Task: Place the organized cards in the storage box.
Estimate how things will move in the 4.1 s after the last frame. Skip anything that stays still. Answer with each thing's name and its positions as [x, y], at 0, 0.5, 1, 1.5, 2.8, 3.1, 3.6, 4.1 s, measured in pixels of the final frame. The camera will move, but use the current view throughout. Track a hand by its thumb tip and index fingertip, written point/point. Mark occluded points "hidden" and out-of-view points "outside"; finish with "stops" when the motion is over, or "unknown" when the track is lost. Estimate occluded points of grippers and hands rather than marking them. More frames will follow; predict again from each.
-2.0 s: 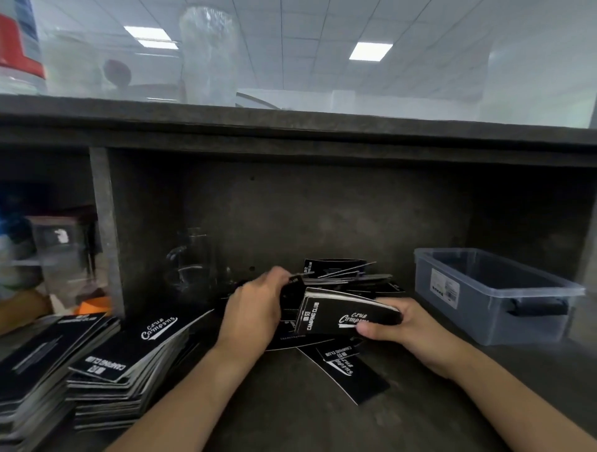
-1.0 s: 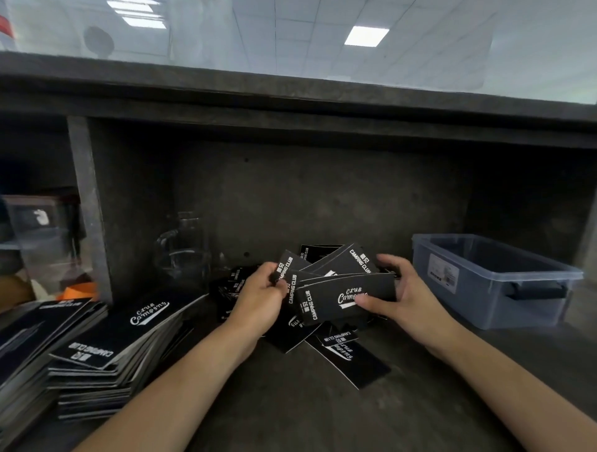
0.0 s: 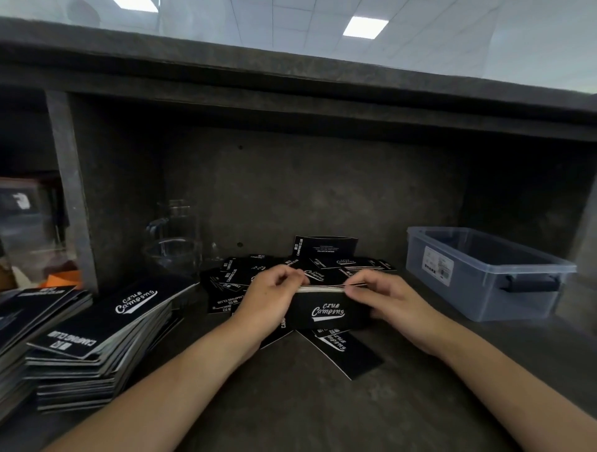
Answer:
stack of black cards: [327, 308] [331, 309] [340, 318] [334, 307] [361, 278] [357, 263] [361, 253] [324, 306]
small bunch of black cards: hidden hidden hidden hidden [298, 301] [293, 263] [338, 287] [302, 258]
left hand: [300, 270]/[311, 282] [302, 266]/[305, 297] [310, 264]/[298, 303] [272, 285]/[258, 277] [296, 319]/[283, 296] [274, 265]/[285, 266] [273, 236]/[285, 244] [309, 240]/[303, 229]
right hand: [342, 288]/[338, 289] [420, 241]/[410, 251] [367, 256]/[359, 306] [342, 320]/[339, 311] [370, 289]/[371, 282] [366, 273]/[357, 270] [369, 263]/[373, 243] [327, 309]/[316, 274]

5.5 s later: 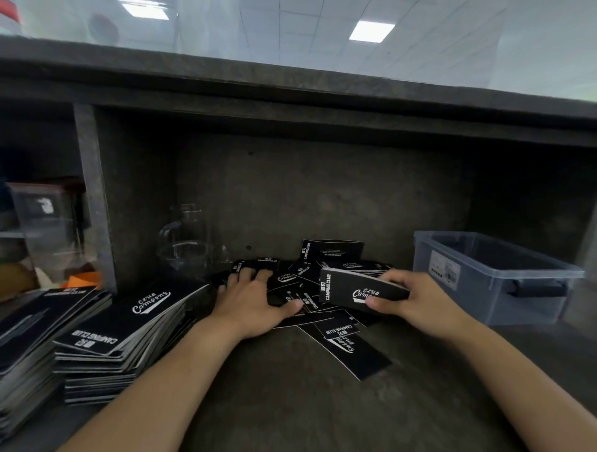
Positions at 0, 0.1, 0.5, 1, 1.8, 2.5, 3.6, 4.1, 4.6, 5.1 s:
stack of black cards: [362, 291] [367, 288] [375, 270] [352, 304] [345, 312] [347, 314] [351, 314] [350, 313] [348, 320] [345, 313]
several black printed cards: hidden hidden hidden hidden hidden hidden [301, 267] [277, 222] [317, 287] hidden
left hand: [304, 301]/[274, 269] [318, 308]/[297, 276] [299, 291]/[302, 282] [294, 267]/[301, 279] [305, 274]/[320, 289] [314, 269]/[324, 290] [280, 288]/[281, 264] [248, 226]/[242, 214] [292, 297]/[311, 272] [313, 271]/[323, 283]
right hand: [367, 302]/[373, 296] [371, 299]/[374, 293] [376, 280]/[377, 274] [360, 314]/[367, 297] [372, 289]/[370, 292] [376, 287]/[380, 304] [361, 326]/[359, 314] [361, 324]/[358, 312] [360, 337]/[365, 315] [353, 335]/[354, 273]

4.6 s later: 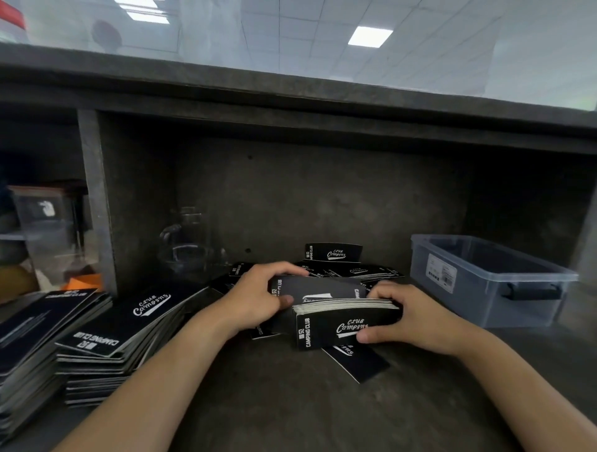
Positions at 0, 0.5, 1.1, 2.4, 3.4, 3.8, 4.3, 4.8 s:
stack of black cards: [346, 322] [344, 315] [342, 317] [347, 321] [352, 327] [349, 321] [340, 318] [356, 313]
left hand: [290, 300]/[310, 274] [312, 274]/[322, 285] [303, 279]/[318, 282] [315, 280]/[307, 309] [325, 273]/[324, 281] [313, 276]/[307, 310] [294, 271]/[306, 279] [290, 293]/[258, 278]
right hand: [358, 338]/[362, 317] [350, 336]/[352, 276] [363, 291]/[354, 285] [384, 260]/[365, 292] [372, 292]/[376, 315] [373, 289]/[362, 305] [343, 335]/[333, 289] [363, 324]/[362, 306]

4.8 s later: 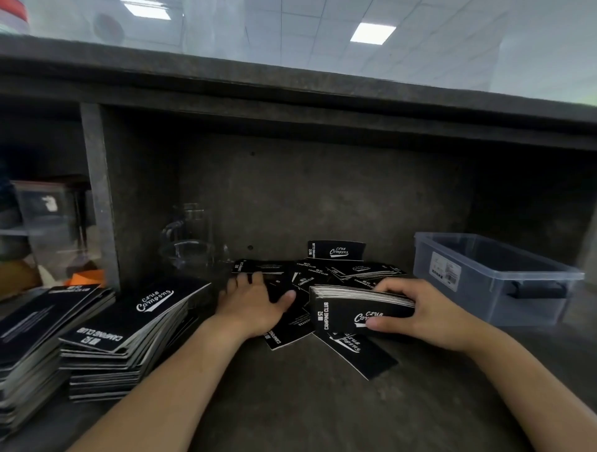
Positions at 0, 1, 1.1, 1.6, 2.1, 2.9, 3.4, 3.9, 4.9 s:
stack of black cards: [360, 310] [354, 329] [353, 329] [351, 328] [352, 329] [363, 281] [365, 287] [371, 279] [368, 268]
left hand: [293, 291]/[261, 275] [300, 300]/[256, 281] [297, 293]/[258, 282] [292, 303]/[250, 278] [269, 280]/[237, 275] [282, 258]/[292, 256] [286, 284]/[296, 291] [305, 326]/[292, 307] [307, 277]/[304, 275]
right hand: [367, 322]/[366, 304] [367, 336]/[353, 315] [366, 336]/[353, 315] [365, 334]/[348, 300] [366, 334]/[350, 306] [374, 293]/[367, 276] [378, 298]/[368, 280] [376, 291]/[388, 273] [376, 283]/[364, 270]

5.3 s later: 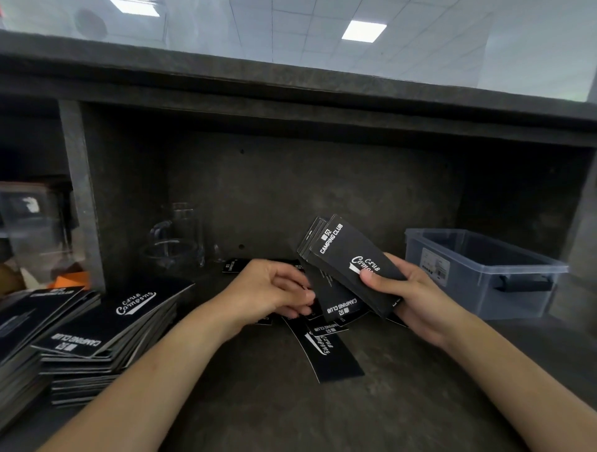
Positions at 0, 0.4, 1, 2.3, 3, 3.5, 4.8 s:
stack of black cards: [354, 264] [351, 289] [349, 286] [366, 260] [362, 261] [351, 275] [350, 310]
left hand: [309, 302]/[307, 291] [272, 314]/[250, 282] [241, 260]/[247, 249] [316, 330]/[297, 285] [327, 319]/[298, 288] [282, 281]/[294, 275] [320, 270]/[305, 302]
right hand: [364, 278]/[353, 262] [355, 298]/[357, 272] [362, 296]/[357, 275] [368, 276]/[378, 256] [365, 277]/[374, 257] [361, 289]/[361, 271] [426, 251]/[421, 247]

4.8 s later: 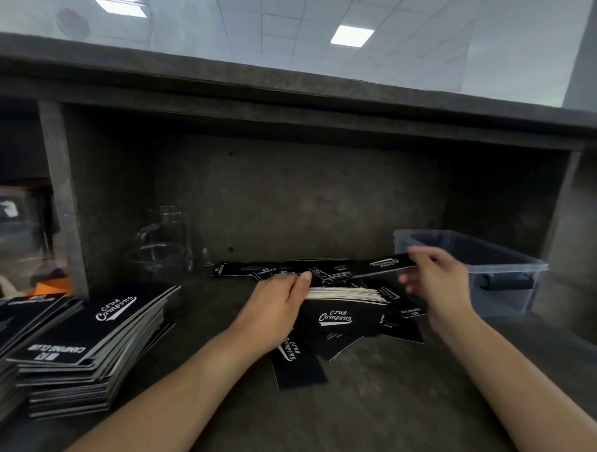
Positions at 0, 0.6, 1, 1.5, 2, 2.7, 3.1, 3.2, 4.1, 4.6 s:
stack of black cards: [339, 311] [338, 310] [331, 309] [344, 298] [331, 305] [355, 274] [369, 277] [377, 271] [334, 307] [324, 311]
black card with white logo: [297, 362] [297, 362] [297, 362] [266, 340] [254, 335] hidden hidden hidden hidden hidden
left hand: [309, 272]/[295, 304] [313, 268]/[306, 270] [284, 261]/[293, 283] [279, 322]/[273, 294] [265, 309]/[235, 301] [282, 255]/[273, 272] [338, 335]/[318, 302] [333, 337]/[317, 303] [275, 282]/[295, 285] [298, 270]/[307, 277]
right hand: [413, 252]/[408, 248] [365, 259]/[346, 289] [337, 321]/[336, 298] [344, 302]/[350, 291] [343, 307]/[336, 296] [357, 289]/[366, 258] [366, 289]/[375, 277] [371, 283]/[382, 271] [345, 323]/[343, 297] [329, 325]/[329, 280]

